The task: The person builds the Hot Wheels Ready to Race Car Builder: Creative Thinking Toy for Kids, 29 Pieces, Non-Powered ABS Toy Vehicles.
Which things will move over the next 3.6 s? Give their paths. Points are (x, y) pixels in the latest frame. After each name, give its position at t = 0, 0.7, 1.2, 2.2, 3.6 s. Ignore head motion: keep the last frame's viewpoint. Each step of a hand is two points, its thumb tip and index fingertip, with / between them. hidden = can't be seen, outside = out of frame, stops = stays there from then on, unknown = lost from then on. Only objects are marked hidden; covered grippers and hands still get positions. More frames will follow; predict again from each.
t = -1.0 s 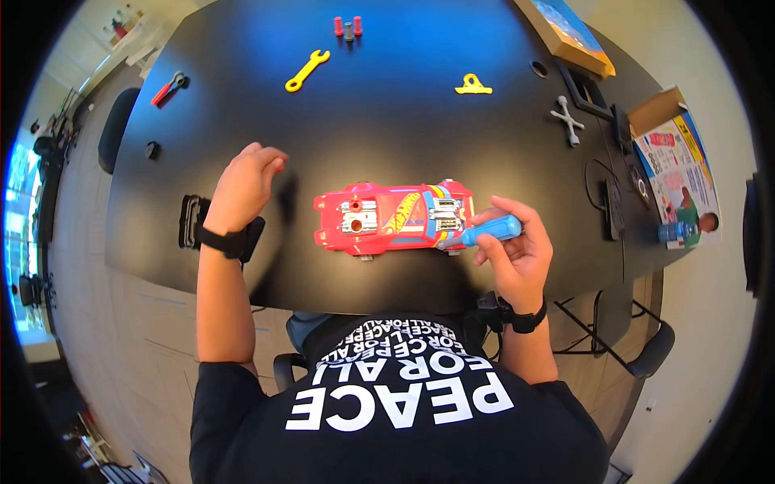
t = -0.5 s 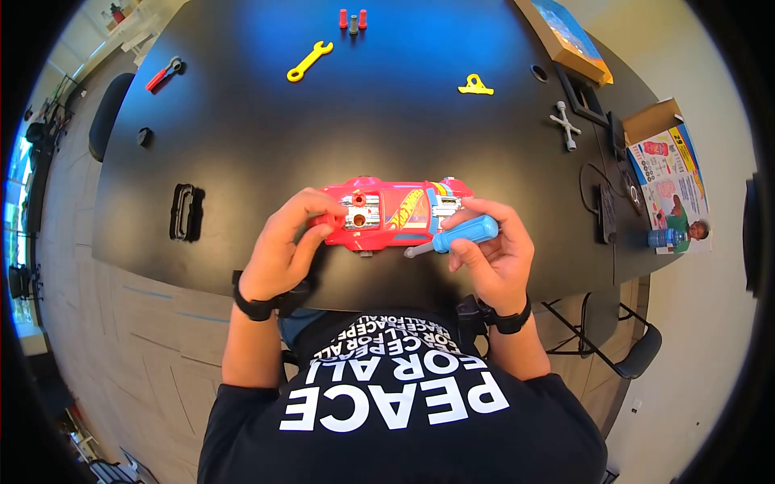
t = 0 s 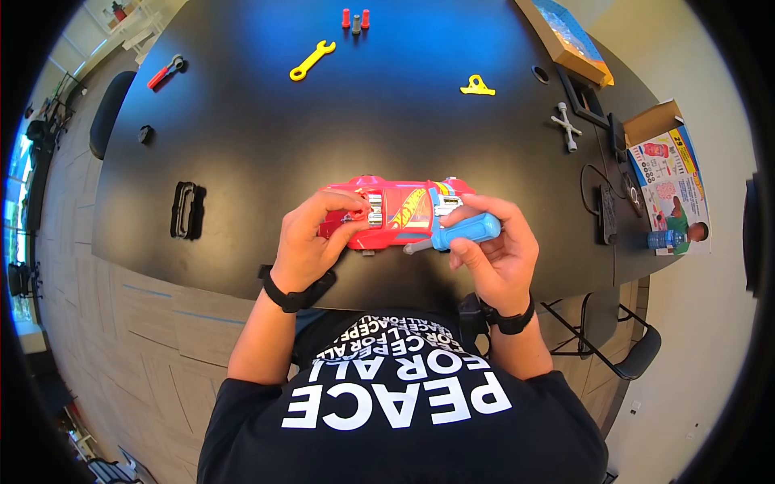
red Hot Wheels toy car: (395, 214) (393, 212) (394, 215) (397, 214) (402, 176)
blue toy screwdriver: (458, 235) (369, 198) (360, 208) (354, 196) (512, 202)
left hand: (361, 219)/(355, 202) (361, 219)/(357, 201) (362, 221)/(368, 200) (358, 219)/(366, 201) (373, 205)/(381, 175)
right hand: (452, 239)/(465, 193) (354, 212)/(346, 159) (349, 232)/(351, 180) (356, 210)/(352, 157) (505, 208)/(520, 212)

